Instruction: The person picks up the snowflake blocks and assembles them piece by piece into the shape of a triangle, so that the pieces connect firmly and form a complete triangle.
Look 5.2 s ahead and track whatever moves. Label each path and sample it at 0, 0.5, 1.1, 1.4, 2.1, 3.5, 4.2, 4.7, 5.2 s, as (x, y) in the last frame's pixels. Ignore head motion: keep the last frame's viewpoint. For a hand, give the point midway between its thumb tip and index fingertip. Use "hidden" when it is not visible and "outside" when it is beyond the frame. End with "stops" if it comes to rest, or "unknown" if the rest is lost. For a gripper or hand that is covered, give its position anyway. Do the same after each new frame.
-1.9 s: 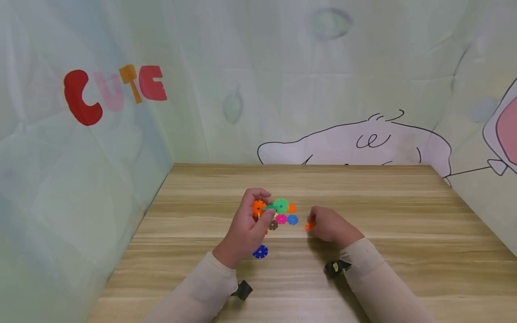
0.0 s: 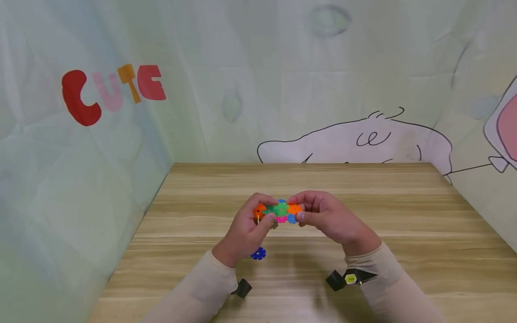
multicolored snowflake block assembly: (268, 214) (268, 213) (268, 212) (268, 212) (268, 211) (264, 207) (264, 208) (263, 207) (261, 205)
orange snowflake block: (295, 210) (293, 208) (292, 207) (293, 208) (293, 208) (287, 204) (287, 205) (286, 203) (282, 200)
light blue snowflake block: (292, 219) (292, 219) (292, 219) (292, 219) (299, 232) (301, 200) (299, 203) (296, 200) (294, 199)
left hand: (268, 209) (266, 207) (266, 205) (266, 206) (266, 205) (260, 203) stops
right hand: (281, 209) (279, 208) (285, 214) (284, 219) (290, 232) (287, 199) (286, 201) (284, 197) (284, 213)

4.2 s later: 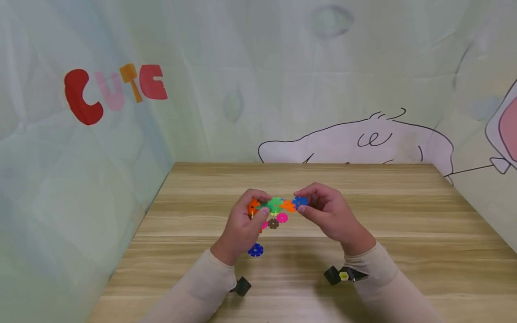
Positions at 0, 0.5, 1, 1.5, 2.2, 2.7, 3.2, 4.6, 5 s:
orange snowflake block: (288, 205) (287, 203) (283, 201) (285, 201) (285, 202) (284, 201) (278, 196) (280, 202) (283, 203)
light blue snowflake block: (301, 203) (297, 201) (295, 199) (296, 200) (296, 200) (295, 200) (289, 194) (292, 201) (294, 201)
orange snowflake block: (292, 209) (292, 209) (292, 209) (292, 209) (299, 225) (301, 233) (303, 200) stops
left hand: (260, 203) (260, 201) (258, 200) (260, 200) (259, 201) (258, 201) (251, 196) (254, 201) (257, 203)
right hand: (287, 201) (285, 197) (284, 214) (284, 217) (291, 227) (295, 233) (291, 200) stops

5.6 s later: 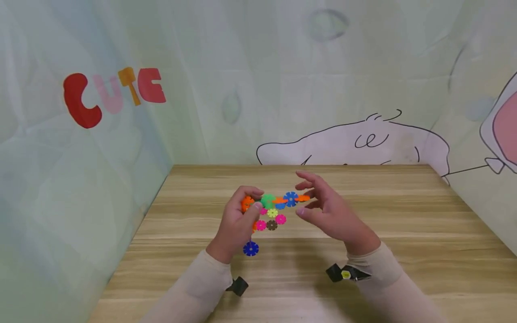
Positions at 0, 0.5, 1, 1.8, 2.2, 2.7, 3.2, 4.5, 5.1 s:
multicolored snowflake block assembly: (258, 205) (265, 207) (267, 203) (256, 221) (257, 224) (258, 230) (259, 232) (261, 236) (262, 240)
orange snowflake block: (279, 200) (287, 200) (286, 205) (275, 224) (275, 228) (275, 238) (276, 240) (278, 246) (279, 253)
light blue snowflake block: (291, 198) (299, 203) (294, 213) (285, 227) (286, 232) (286, 241) (287, 243) (289, 250) (289, 257)
orange snowflake block: (304, 198) hidden hidden hidden hidden (298, 244) (298, 246) (299, 255) (300, 262)
pink snowflake block: (280, 219) (280, 219) (280, 219) (280, 219) (280, 219) (280, 219) (288, 228) (283, 202) (282, 207)
left hand: (252, 198) (254, 194) (243, 192) (239, 184) (243, 185) (250, 187) (253, 191) (259, 198) (262, 202)
right hand: (284, 192) (277, 202) (277, 200) (266, 218) (264, 220) (273, 217) (280, 228) (273, 202) (270, 207)

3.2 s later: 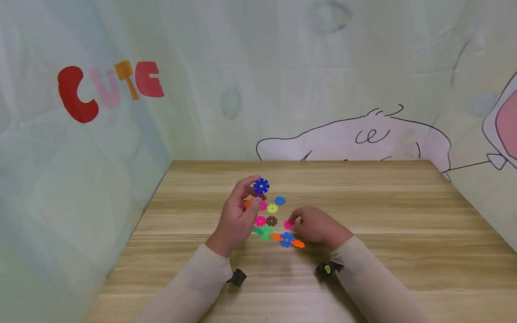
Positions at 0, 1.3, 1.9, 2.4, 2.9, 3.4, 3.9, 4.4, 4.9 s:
orange snowflake block: (276, 237) (278, 243) (279, 249) (275, 242) (273, 240) (274, 240) (276, 236) (276, 236) (277, 242)
light blue snowflake block: (287, 240) (289, 247) (289, 254) (285, 245) (284, 243) (284, 242) (286, 238) (286, 238) (287, 245)
orange snowflake block: (298, 243) (299, 252) (300, 259) (295, 250) (294, 248) (295, 248) (297, 242) (297, 241) (298, 250)
pink snowflake block: (288, 224) (284, 199) (282, 204) (276, 199) (273, 197) (272, 197) (270, 193) (271, 193) (275, 197)
brown snowflake block: (271, 221) (271, 221) (271, 221) (271, 221) (271, 221) (285, 229) (293, 226) (287, 196) (286, 200)
left hand: (253, 187) (259, 194) (262, 198) (257, 193) (253, 191) (253, 191) (250, 188) (250, 189) (254, 194)
right hand: (280, 224) (273, 198) (270, 203) (272, 202) (268, 227) (276, 232) (284, 230) (276, 196) (275, 198)

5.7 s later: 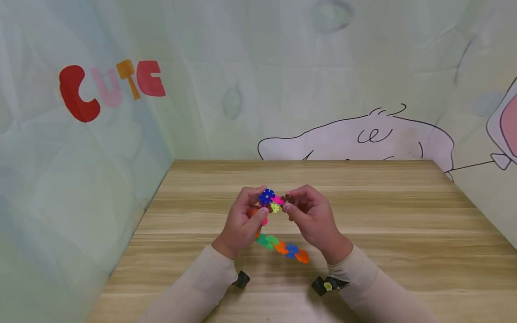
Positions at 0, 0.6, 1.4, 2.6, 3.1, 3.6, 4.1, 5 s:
orange snowflake block: (281, 248) (281, 247) (276, 237) (275, 237) (275, 234) (275, 232) (277, 230) (276, 238)
light blue snowflake block: (292, 251) (291, 248) (285, 236) (285, 235) (285, 233) (285, 230) (288, 228) (287, 237)
orange snowflake block: (302, 257) (303, 250) (297, 237) (297, 236) (296, 233) (297, 231) (300, 227) (298, 237)
pink snowflake block: (278, 200) (270, 202) (263, 198) (261, 198) (260, 194) (257, 194) (256, 194) (262, 200)
brown snowflake block: (288, 200) (281, 201) (273, 200) (270, 199) (269, 197) (268, 195) (267, 195) (272, 197)
left hand: (256, 198) (257, 196) (253, 193) (251, 192) (249, 191) (247, 190) (246, 190) (256, 199)

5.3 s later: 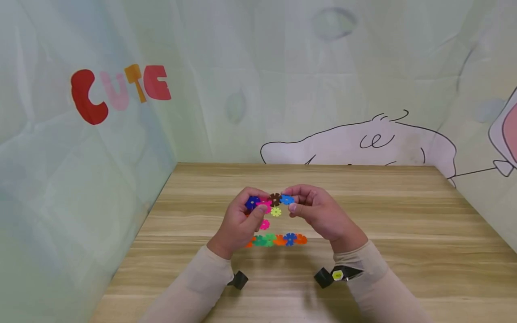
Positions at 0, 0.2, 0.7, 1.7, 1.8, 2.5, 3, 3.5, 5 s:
pink snowflake block: (265, 224) (265, 224) (265, 224) (275, 222) (281, 222) (289, 231) (292, 231) (291, 208) (290, 193)
left hand: (259, 201) (260, 202) (256, 198) (253, 197) stops
right hand: (275, 201) (276, 203) (274, 200) (268, 217) (272, 217) (283, 230) (285, 229) (278, 208) (285, 189)

